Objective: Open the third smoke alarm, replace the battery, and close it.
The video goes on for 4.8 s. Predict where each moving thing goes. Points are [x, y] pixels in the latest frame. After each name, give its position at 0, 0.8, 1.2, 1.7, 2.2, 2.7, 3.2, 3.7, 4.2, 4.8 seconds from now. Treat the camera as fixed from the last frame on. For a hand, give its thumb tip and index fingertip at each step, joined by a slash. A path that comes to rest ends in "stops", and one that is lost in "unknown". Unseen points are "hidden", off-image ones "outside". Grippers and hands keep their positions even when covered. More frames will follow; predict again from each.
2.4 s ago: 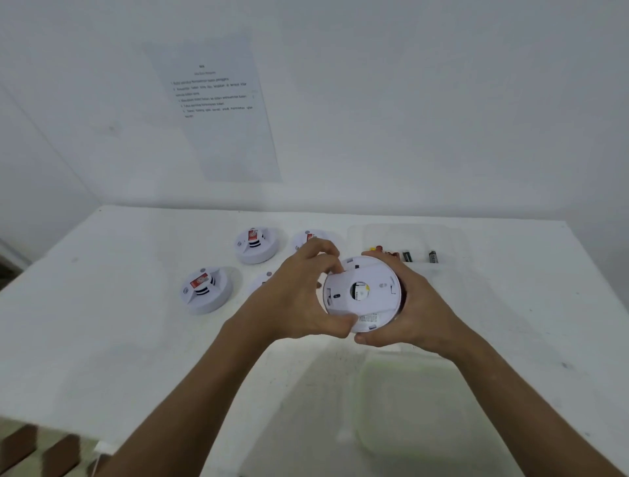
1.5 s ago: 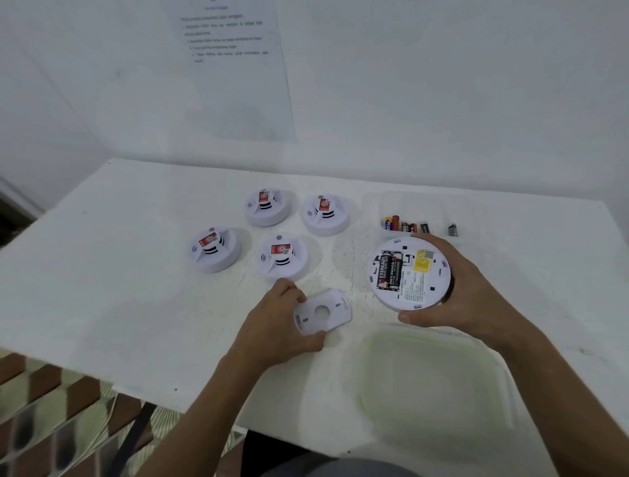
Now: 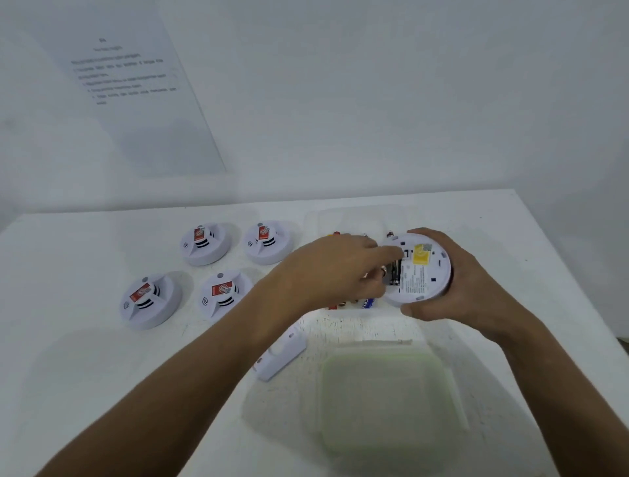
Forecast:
white round smoke alarm: [415, 268] [446, 261] [438, 268] [429, 271] [417, 274] [415, 274] [425, 267] [442, 263] [449, 267] [449, 266]
black AA battery: [387, 272] [370, 255] [373, 289] [365, 296] stops
black AA battery: [396, 271] [431, 257] [425, 263] [416, 267] [404, 271] [402, 268] [405, 253] [371, 281] [374, 288] [374, 288]
left hand: [383, 270]/[397, 251] [367, 245]/[367, 240] [374, 268]/[371, 278] [361, 269]/[360, 263] [399, 275]/[408, 250] [403, 278]/[403, 256] [412, 253]/[396, 245] [383, 283]/[375, 268] [378, 249]/[372, 242] [398, 238]/[387, 234]
right hand: [408, 314]/[399, 242] [435, 305]/[440, 235] [434, 313]/[433, 240] [421, 317]/[423, 244] [410, 320]/[409, 244] [406, 314]/[406, 242] [415, 307]/[414, 240] [432, 308]/[437, 237] [442, 310]/[444, 241] [439, 307]/[443, 241]

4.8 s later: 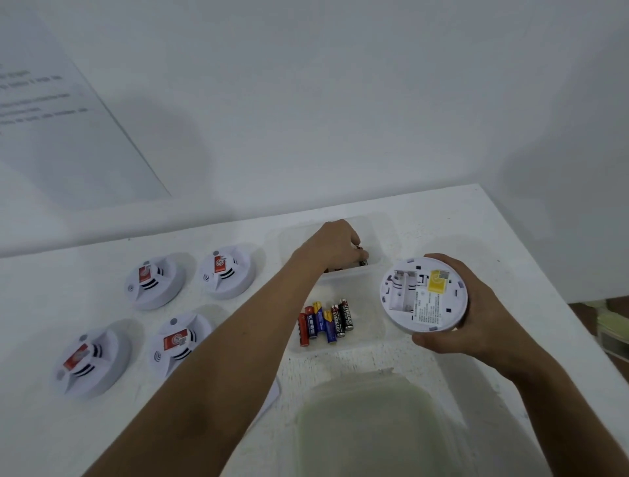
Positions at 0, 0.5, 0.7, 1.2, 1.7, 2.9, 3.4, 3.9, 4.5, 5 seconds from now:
white round smoke alarm: [424, 294] [411, 288] [400, 290] [401, 297] [411, 284] [388, 298] [341, 324] [307, 346] [305, 364] [231, 394]
white alarm cover plate: [267, 398] [267, 398] [267, 398] [267, 398] [267, 398] [267, 398] [267, 398] [267, 398] [243, 405] [144, 419]
black AA battery: [362, 259] [359, 232] [379, 265] [386, 295] [397, 281] [370, 295] [328, 316] [293, 344] [290, 361] [216, 404]
black AA battery: [335, 264] [335, 264] [335, 264] [335, 264] [335, 264] [352, 297] [309, 324] [274, 353] [270, 377] [194, 428]
left hand: [368, 253]/[357, 248] [362, 225]/[360, 212] [385, 260]/[384, 243] [388, 355]/[386, 266] [335, 235]/[327, 223] [355, 298]/[355, 282] [318, 341]/[303, 292] [276, 350]/[260, 310] [257, 435]/[233, 398] [145, 471]/[138, 403]
right hand: [418, 344]/[415, 264] [404, 338]/[404, 257] [388, 339]/[390, 254] [392, 345]/[389, 263] [405, 333]/[401, 254] [379, 349]/[375, 266] [342, 379]/[331, 287] [313, 404]/[291, 314] [309, 429]/[288, 325] [239, 462]/[210, 357]

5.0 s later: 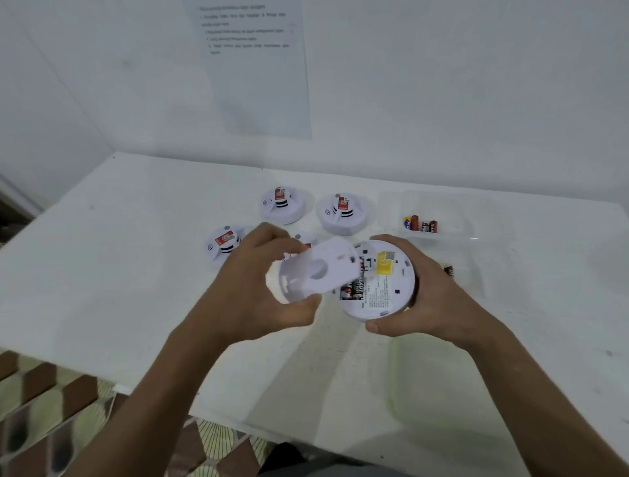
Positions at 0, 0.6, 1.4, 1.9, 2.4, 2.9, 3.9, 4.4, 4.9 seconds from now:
white round smoke alarm: [375, 280] [272, 267] [220, 254] [214, 244] [222, 240] [227, 228] [216, 242] [211, 240] [214, 235]
white alarm cover plate: [318, 269] [259, 261] [218, 250] [219, 242] [227, 238] hidden hidden hidden hidden
left hand: [317, 301]/[309, 260] [242, 288]/[262, 244] [187, 273]/[221, 236] [196, 264]/[220, 220] [194, 254]/[221, 209] [200, 268]/[223, 204] [192, 274]/[214, 213] [191, 272]/[205, 209] [193, 268]/[205, 190]
right hand: [370, 331]/[364, 248] [261, 308]/[267, 234] [203, 289]/[225, 222] [201, 278]/[223, 213] [207, 278]/[230, 215] [209, 264]/[236, 197] [216, 283]/[229, 213] [213, 280]/[225, 210] [215, 274]/[230, 206]

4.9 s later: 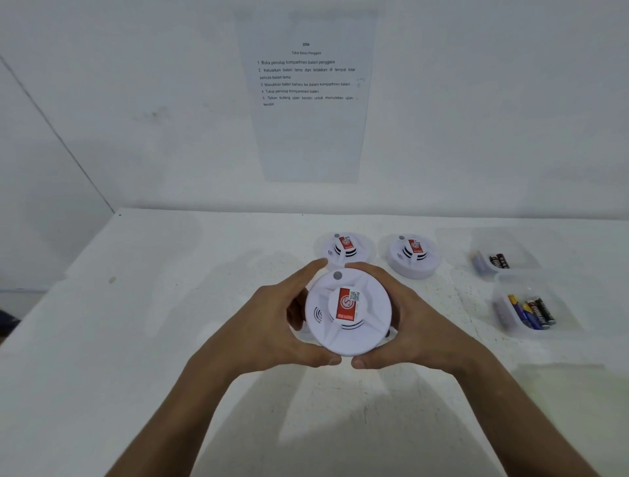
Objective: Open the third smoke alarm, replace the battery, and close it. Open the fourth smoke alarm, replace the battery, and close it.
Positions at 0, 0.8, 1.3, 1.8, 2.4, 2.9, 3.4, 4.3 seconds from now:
white round smoke alarm: [348, 311] [350, 311] [348, 310] [346, 307] [344, 305] [329, 288] [284, 246] [275, 258]
left hand: [342, 357]/[341, 262] [345, 351]/[349, 273] [344, 351]/[347, 273] [339, 347]/[344, 273] [339, 344]/[342, 269] [322, 328]/[326, 257] [287, 276]/[285, 236] [289, 261]/[272, 222]
right hand: [352, 357]/[344, 272] [353, 358]/[346, 274] [354, 357]/[345, 274] [349, 354]/[344, 272] [345, 351]/[343, 270] [330, 330]/[330, 253] [293, 279]/[290, 238] [298, 264]/[308, 225]

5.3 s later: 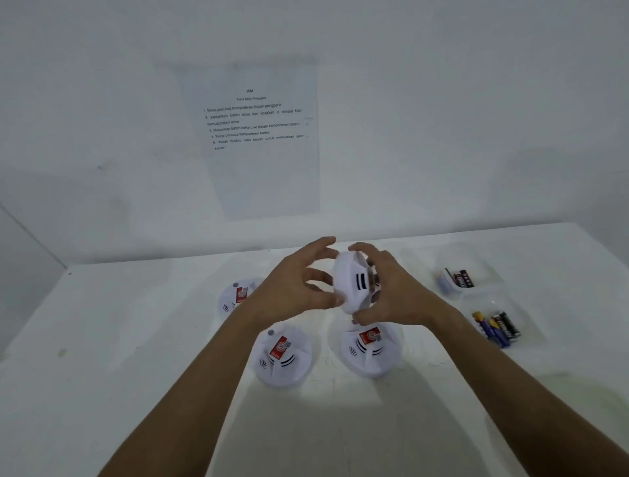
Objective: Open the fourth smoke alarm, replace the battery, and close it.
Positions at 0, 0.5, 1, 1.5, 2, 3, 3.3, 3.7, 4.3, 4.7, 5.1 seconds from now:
white round smoke alarm: [355, 281] [451, 299] [506, 321] [517, 323] [509, 314] [528, 340] [545, 333] [595, 315] outside outside outside
white alarm cover plate: hidden [419, 294] [447, 310] [454, 311] [443, 305] [408, 399] stops
blue battery with red end: hidden hidden hidden hidden hidden [562, 354] [573, 341] [618, 319] [617, 266] [565, 317] [579, 313]
blue battery with yellow end: hidden hidden hidden hidden hidden [499, 339] [516, 333] [558, 313] [597, 287] [611, 294] [602, 295]
left hand: [341, 299]/[336, 242] [425, 324]/[424, 262] [484, 345]/[482, 293] [515, 356]/[484, 295] [512, 346]/[475, 303] [511, 359]/[500, 319] [528, 356]/[513, 324] [565, 318]/[558, 284] [549, 272]/[549, 264] [526, 307]/[522, 302] [516, 299]/[512, 289]
right hand: [350, 316]/[349, 249] [453, 350]/[437, 264] [492, 372]/[483, 286] [508, 372]/[489, 292] [503, 362]/[490, 285] [530, 388]/[499, 306] [546, 379]/[515, 299] [591, 360]/[557, 286] [617, 335]/[603, 265] outside/[618, 272] [626, 344]/[610, 273]

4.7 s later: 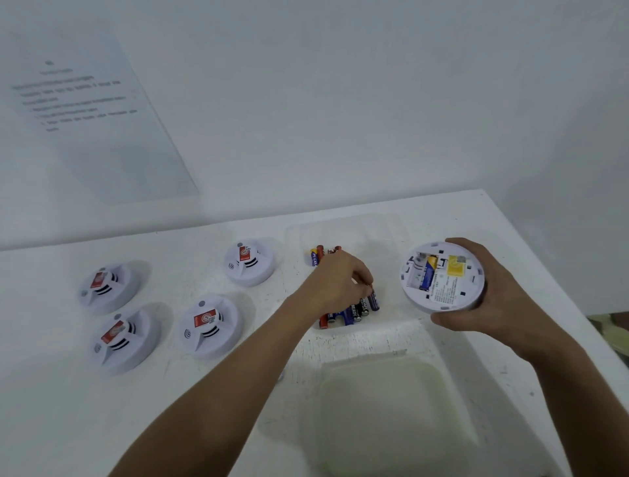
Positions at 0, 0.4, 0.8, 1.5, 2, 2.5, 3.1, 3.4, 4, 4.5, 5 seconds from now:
white round smoke alarm: [443, 277] [435, 278] [423, 283] [410, 282] [449, 271] [436, 275] [430, 278] [431, 278] [399, 275] [392, 281] [389, 273]
blue battery with red end: [372, 299] [386, 295] [386, 295] [386, 295] [386, 295] [386, 295] [386, 295] [386, 295] hidden hidden hidden
blue battery with yellow end: [429, 272] [421, 274] [407, 279] [390, 275] [370, 265] [376, 300] [376, 300] [376, 300] hidden hidden hidden
red AA battery: hidden hidden hidden hidden hidden hidden [342, 253] [348, 242] [385, 258] [378, 279] [376, 270]
left hand: [369, 287]/[371, 281] [361, 278]/[367, 267] [404, 294]/[408, 260] [403, 294]/[387, 262] [377, 266]/[368, 256] [366, 268]/[355, 264] [348, 258]/[343, 236] [348, 247]/[350, 229] [389, 251]/[385, 242] [383, 327]/[379, 259] [334, 235]/[329, 215]
right hand: [437, 324]/[438, 248] [430, 327]/[431, 250] [420, 331]/[414, 249] [406, 326]/[399, 247] [441, 317]/[447, 244] [430, 321]/[433, 247] [424, 322]/[424, 249] [423, 324]/[426, 250] [393, 317]/[392, 240] [390, 323]/[380, 246] [392, 319]/[380, 245]

